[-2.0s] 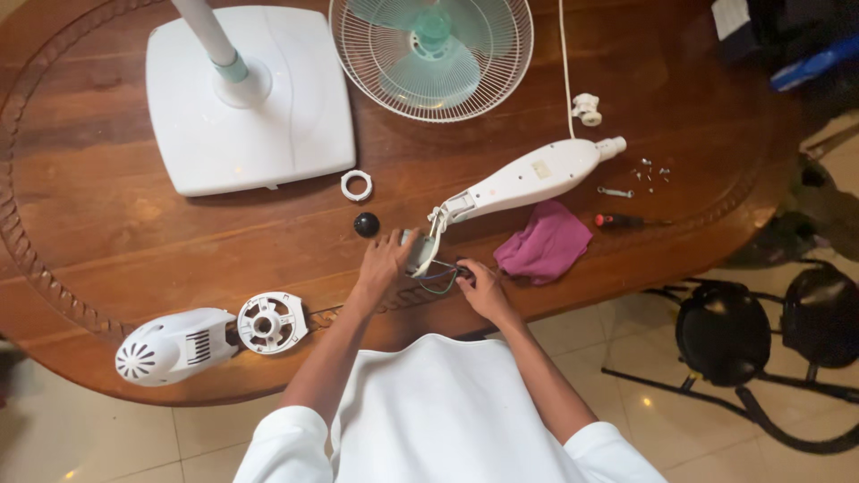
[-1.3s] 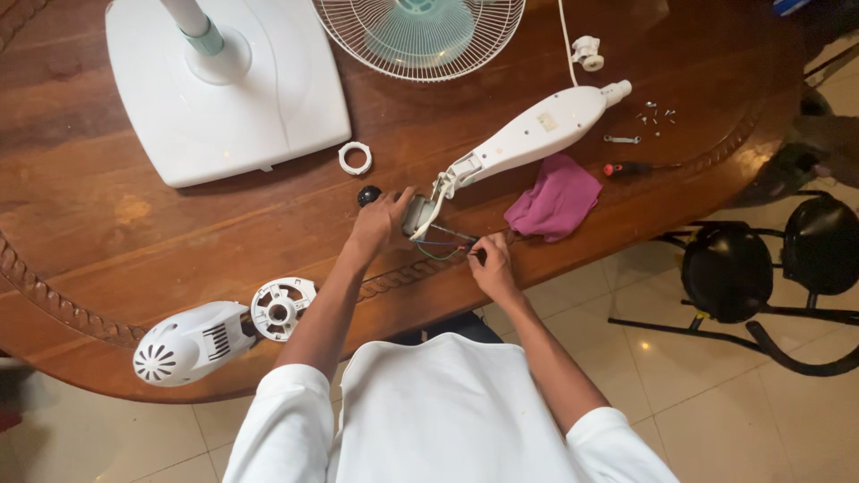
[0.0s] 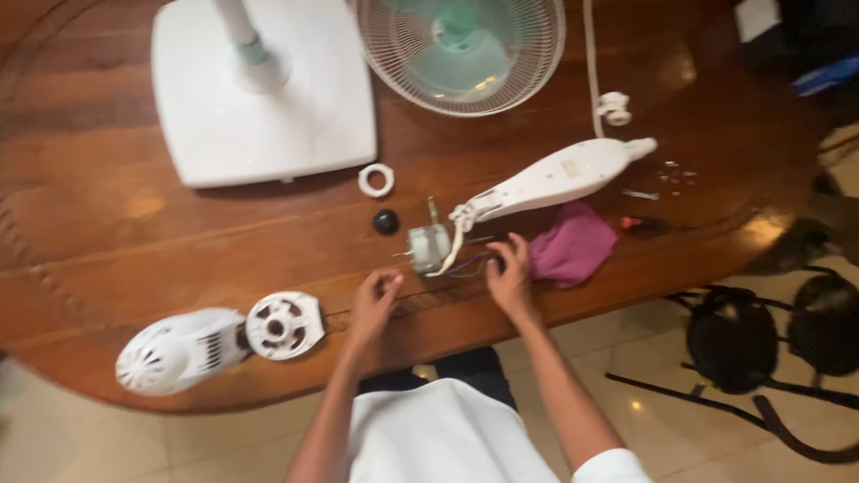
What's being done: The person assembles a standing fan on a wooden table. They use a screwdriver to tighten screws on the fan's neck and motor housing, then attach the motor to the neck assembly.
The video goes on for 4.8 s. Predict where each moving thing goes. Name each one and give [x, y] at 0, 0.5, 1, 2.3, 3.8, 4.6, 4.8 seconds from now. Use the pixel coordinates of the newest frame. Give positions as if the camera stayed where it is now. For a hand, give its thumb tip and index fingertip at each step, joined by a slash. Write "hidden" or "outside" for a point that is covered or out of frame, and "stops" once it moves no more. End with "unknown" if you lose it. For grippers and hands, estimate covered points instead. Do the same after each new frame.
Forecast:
white plastic gearbox with black crank: [613, 109] [613, 109] [613, 109] [603, 87] [498, 217] [369, 283] [375, 279]
left hand: [401, 274]/[399, 272] [425, 273]/[426, 270] [570, 230]/[565, 229] [616, 92]/[620, 57] [518, 227]/[491, 190] [369, 275]/[353, 264] [378, 275]/[362, 263]
right hand: [491, 261]/[491, 245] [540, 307]/[555, 287] [607, 297]/[611, 287] [672, 191]/[669, 185] [515, 221]/[508, 207] [475, 249]/[469, 243] [476, 256]/[472, 246]

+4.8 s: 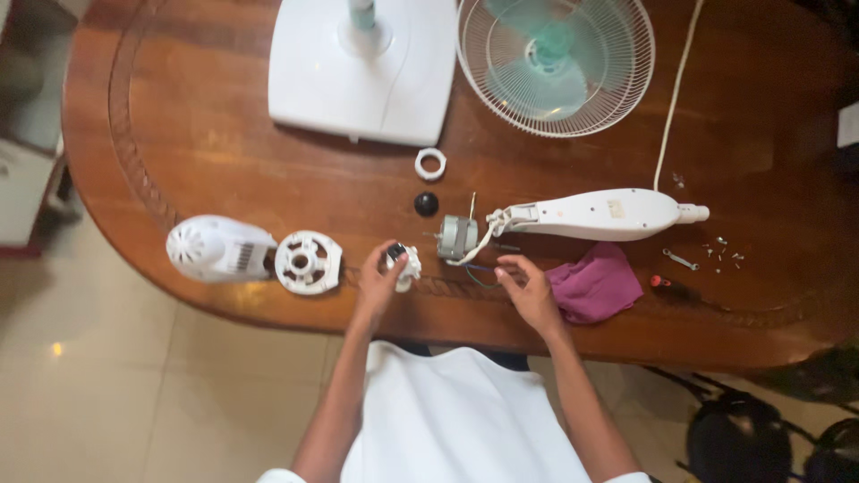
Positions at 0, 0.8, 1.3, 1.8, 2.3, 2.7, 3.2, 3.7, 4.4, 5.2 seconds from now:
grey metal fan motor: [456, 237] [456, 237] [465, 228] [468, 231] [455, 245] [456, 237] [460, 240] [460, 242] [468, 271] [482, 272]
white plastic gearbox with black crank: [403, 264] [407, 263] [411, 272] [406, 273] [398, 274] [399, 267] [407, 232] [420, 228] [437, 271] [465, 286]
left hand: [406, 259]/[396, 245] [408, 252]/[402, 236] [412, 264]/[407, 248] [406, 268]/[399, 247] [400, 267]/[393, 248] [398, 256]/[396, 241] [423, 218]/[425, 203] [440, 225]/[457, 209] [449, 274]/[467, 246] [461, 253]/[467, 251]
right hand: [499, 273]/[499, 263] [451, 260]/[459, 211] [455, 254]/[456, 206] [460, 258]/[456, 213] [446, 274]/[458, 219] [442, 268]/[462, 213] [441, 268]/[471, 215] [447, 274]/[467, 212] [477, 293]/[469, 255] [450, 317]/[474, 263]

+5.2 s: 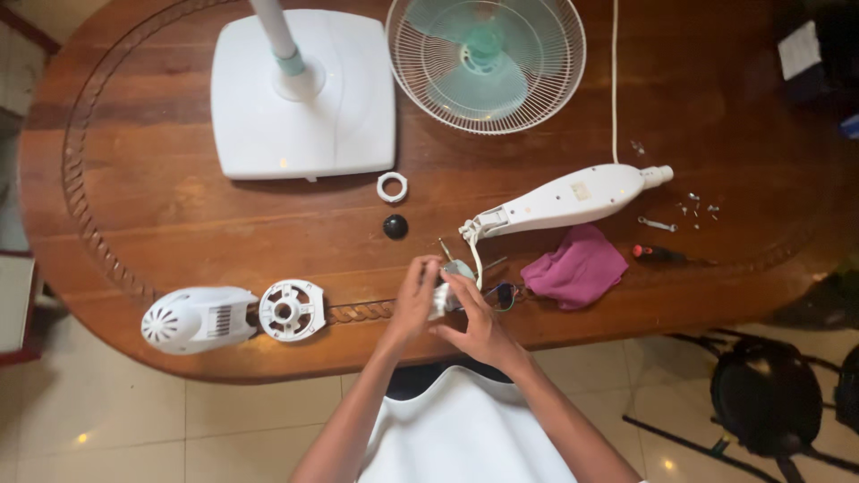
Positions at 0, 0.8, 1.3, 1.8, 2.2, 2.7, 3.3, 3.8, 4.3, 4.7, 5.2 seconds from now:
grey metal fan motor: [458, 279] [442, 286] [455, 290] [453, 291] [453, 291] [453, 291] [460, 290] [457, 290] [449, 276] [458, 249] [456, 232]
white plastic gearbox with black crank: [439, 299] [567, 298] [563, 287] [545, 267] [540, 255] [525, 244] [520, 246] [539, 273] [533, 238] [535, 226] [545, 232]
left hand: [432, 267]/[439, 262] [433, 283]/[470, 265] [453, 282]/[460, 265] [469, 247]/[463, 242] [467, 229]/[466, 221] [469, 223]/[461, 208] [457, 330]/[468, 275] [456, 316]/[464, 266] [452, 302]/[453, 255] [472, 262]/[452, 226] [474, 243]/[447, 221]
right hand: [435, 332]/[444, 274] [569, 304]/[573, 282] [568, 283]/[566, 269] [538, 261]/[551, 245] [530, 256]/[546, 234] [515, 269]/[530, 237] [514, 255]/[523, 244] [542, 274]/[541, 269] [537, 243]/[536, 230] [536, 228]/[528, 216] [532, 244]/[537, 216]

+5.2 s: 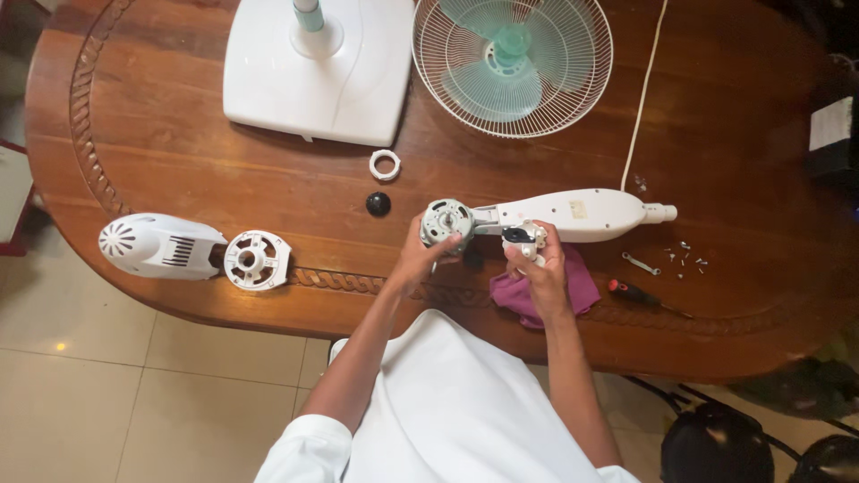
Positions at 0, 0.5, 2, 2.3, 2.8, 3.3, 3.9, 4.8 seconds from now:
grey metal fan motor: [447, 225] [453, 226] [460, 230] [465, 233] [462, 238] [464, 239] [454, 236] [442, 242]
white plastic gearbox with black crank: [525, 241] [513, 241] [500, 241] [506, 239] [466, 235] [467, 237] [450, 240] [437, 242]
left hand: [456, 237]/[438, 211] [463, 235]/[437, 212] [462, 238]/[444, 206] [448, 229]/[446, 209] [434, 227]/[451, 212] [439, 226]/[454, 212] [422, 225]/[440, 217] [432, 228]/[436, 216]
right hand: [508, 250]/[522, 224] [511, 241]/[522, 223] [493, 240]/[505, 223] [506, 231]/[509, 217] [463, 230]/[471, 216] [461, 229]/[472, 217] [479, 238]/[475, 223] [472, 251]/[468, 237]

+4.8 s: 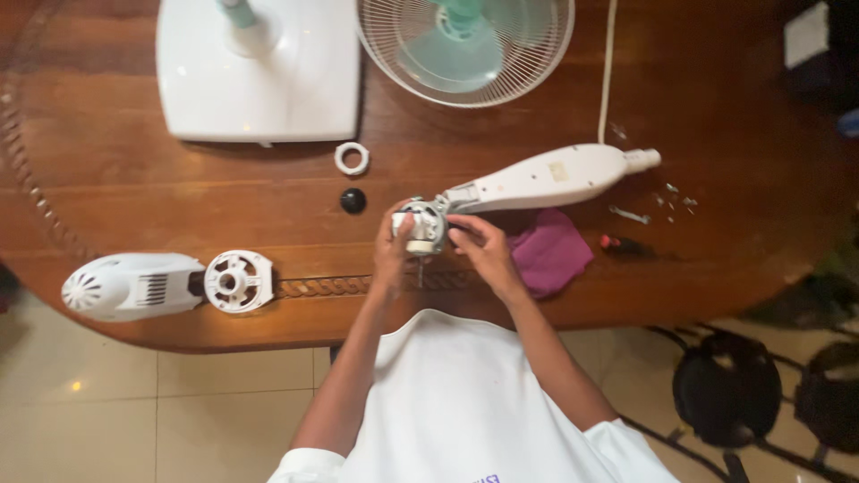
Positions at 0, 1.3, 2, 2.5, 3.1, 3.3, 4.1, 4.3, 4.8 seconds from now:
grey metal fan motor: [423, 227] [485, 263] [502, 259] [514, 247] [527, 242] [528, 238] stops
white plastic gearbox with black crank: [416, 231] [481, 271] [502, 266] [513, 252] [526, 244] stops
left hand: [408, 218]/[411, 203] [478, 251]/[482, 239] [502, 250]/[497, 236] [512, 233]/[499, 222] [526, 224]/[509, 217] [528, 225]/[510, 218] [529, 221]/[508, 211] [527, 223]/[508, 213] [527, 228]/[510, 216]
right hand: [453, 234]/[448, 220] [496, 346]/[497, 332] [577, 338]/[568, 327] [632, 310]/[623, 302] [651, 275]/[646, 269] [655, 262]/[651, 258] [671, 206]/[681, 200] [674, 202]/[680, 201] [674, 210]/[675, 211]

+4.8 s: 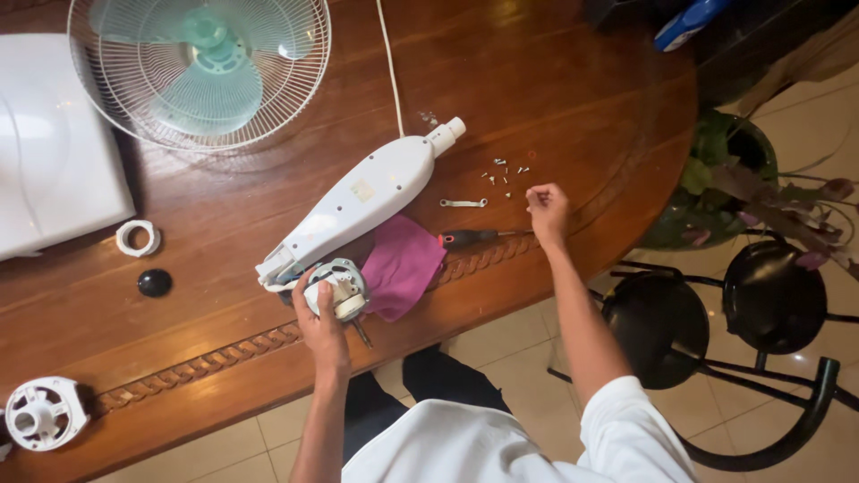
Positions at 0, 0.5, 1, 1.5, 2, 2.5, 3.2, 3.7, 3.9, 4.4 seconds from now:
grey metal fan motor: [337, 287] [336, 298] [343, 311] [337, 326] [339, 338] [341, 338] [339, 340] [338, 332] stops
white plastic gearbox with black crank: [340, 297] [339, 306] [344, 324] [340, 340] [345, 349] [347, 350] [345, 352] [343, 343] stops
small metal screw: [532, 196] [498, 210] [445, 231] [346, 300] [335, 324] [333, 330] [327, 336] hidden hidden hidden
left hand: [321, 286]/[314, 271] [325, 298]/[317, 278] [337, 317]/[322, 290] [340, 336]/[319, 301] [353, 345]/[324, 310] [353, 346]/[325, 312] [350, 344]/[323, 309] [347, 337]/[324, 306] stops
right hand: [528, 190]/[531, 191] [502, 213]/[501, 204] [453, 229]/[453, 223] [359, 300]/[354, 293] [346, 319]/[343, 312] [348, 327]/[344, 320] [341, 332]/[332, 320] [340, 331]/[334, 320] stops

